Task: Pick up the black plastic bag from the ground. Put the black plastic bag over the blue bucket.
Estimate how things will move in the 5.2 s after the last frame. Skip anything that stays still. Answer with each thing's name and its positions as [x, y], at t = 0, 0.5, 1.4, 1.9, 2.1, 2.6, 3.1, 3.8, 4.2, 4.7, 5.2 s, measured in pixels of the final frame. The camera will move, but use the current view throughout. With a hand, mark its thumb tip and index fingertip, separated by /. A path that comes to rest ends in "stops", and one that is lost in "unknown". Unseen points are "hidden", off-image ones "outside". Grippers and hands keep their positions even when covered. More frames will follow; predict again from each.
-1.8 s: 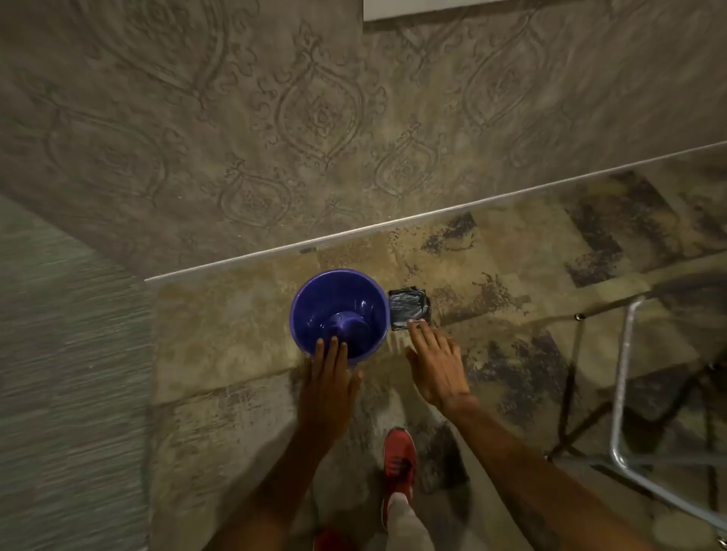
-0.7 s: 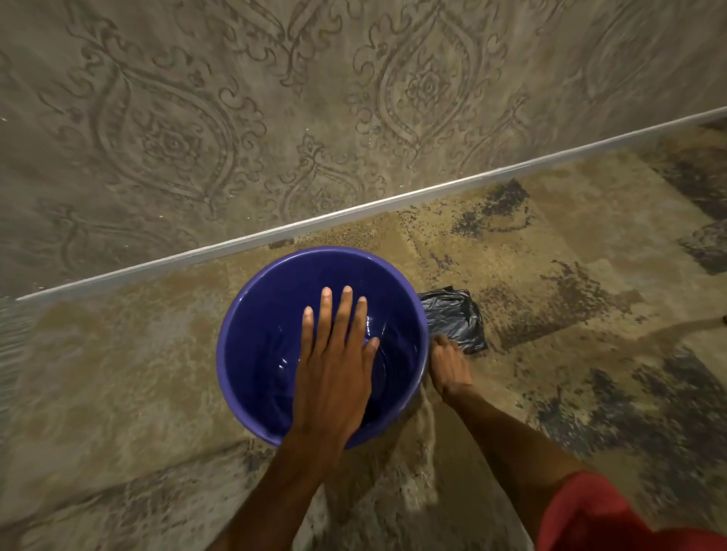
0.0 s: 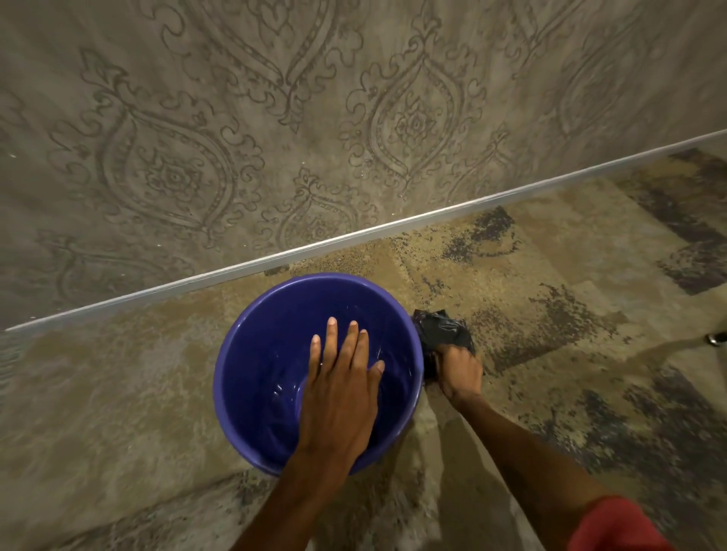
black plastic bag: [441, 337] [439, 332] [474, 268] outside hidden hidden hidden hidden hidden hidden outside
left hand: [379, 360]/[364, 324] [384, 362]/[367, 324] [445, 294]/[406, 260] unknown
right hand: [442, 355]/[436, 351] [461, 311]/[458, 317] [541, 232]/[528, 235] outside/[587, 15] outside unknown

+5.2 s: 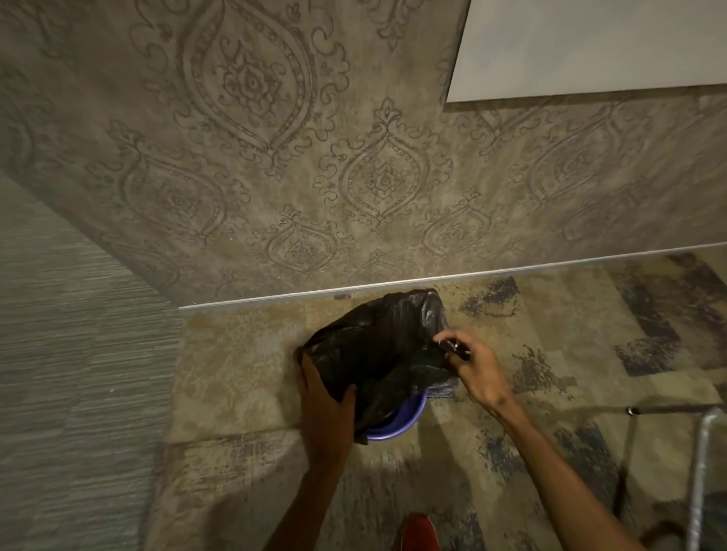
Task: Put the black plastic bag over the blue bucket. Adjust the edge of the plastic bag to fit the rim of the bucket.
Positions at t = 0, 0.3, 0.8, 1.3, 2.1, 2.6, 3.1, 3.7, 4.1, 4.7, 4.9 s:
black plastic bag: [378, 354] [385, 337] [385, 375] [381, 382] [380, 394] [376, 394] [378, 408] [375, 402] [377, 391] [377, 384] [376, 384]
left hand: [355, 382]/[304, 353] [372, 385]/[319, 346] [367, 398]/[306, 359] [357, 409]/[315, 361] [336, 422]/[334, 393] [320, 423]/[319, 387] [326, 422]/[324, 412] [333, 389]/[330, 381] [328, 369]/[322, 369] [344, 352]/[338, 343] [348, 349]/[340, 342]
right hand: [447, 356]/[435, 339] [444, 343]/[437, 325] [441, 371]/[443, 323] [424, 393]/[437, 338] [426, 419]/[419, 410] [413, 418]/[416, 411] [420, 412]/[420, 406] [426, 401]/[422, 393] [421, 369]/[425, 369] [409, 356]/[413, 346] [406, 355]/[413, 344]

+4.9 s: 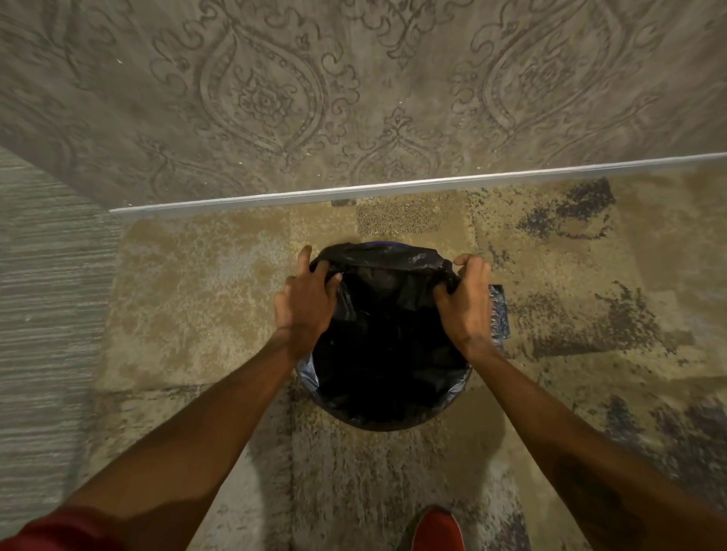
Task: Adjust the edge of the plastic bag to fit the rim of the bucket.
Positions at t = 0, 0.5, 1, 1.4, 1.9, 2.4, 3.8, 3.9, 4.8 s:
black plastic bag: [385, 335] [385, 336] [383, 336] [385, 336] [384, 336] [383, 336] [243, 333] [212, 319] [198, 210]
blue plastic bucket: [385, 335] [385, 335] [385, 335] [385, 335] [385, 335] [383, 337] [218, 343] [181, 329] [180, 207]
left hand: [338, 275]/[325, 262] [337, 253]/[335, 264] [324, 250]/[313, 287] [312, 267]/[325, 289] [291, 316]/[302, 317] [296, 349]/[295, 341] [148, 374]/[149, 374] [114, 364]/[118, 357] [134, 248]/[139, 239]
right hand: [442, 288]/[456, 270] [423, 269]/[427, 253] [431, 268]/[434, 249] [447, 271]/[446, 268] [463, 358]/[478, 331] [460, 375]/[477, 363] [335, 385]/[331, 368] [309, 371]/[305, 352] [262, 239]/[260, 225]

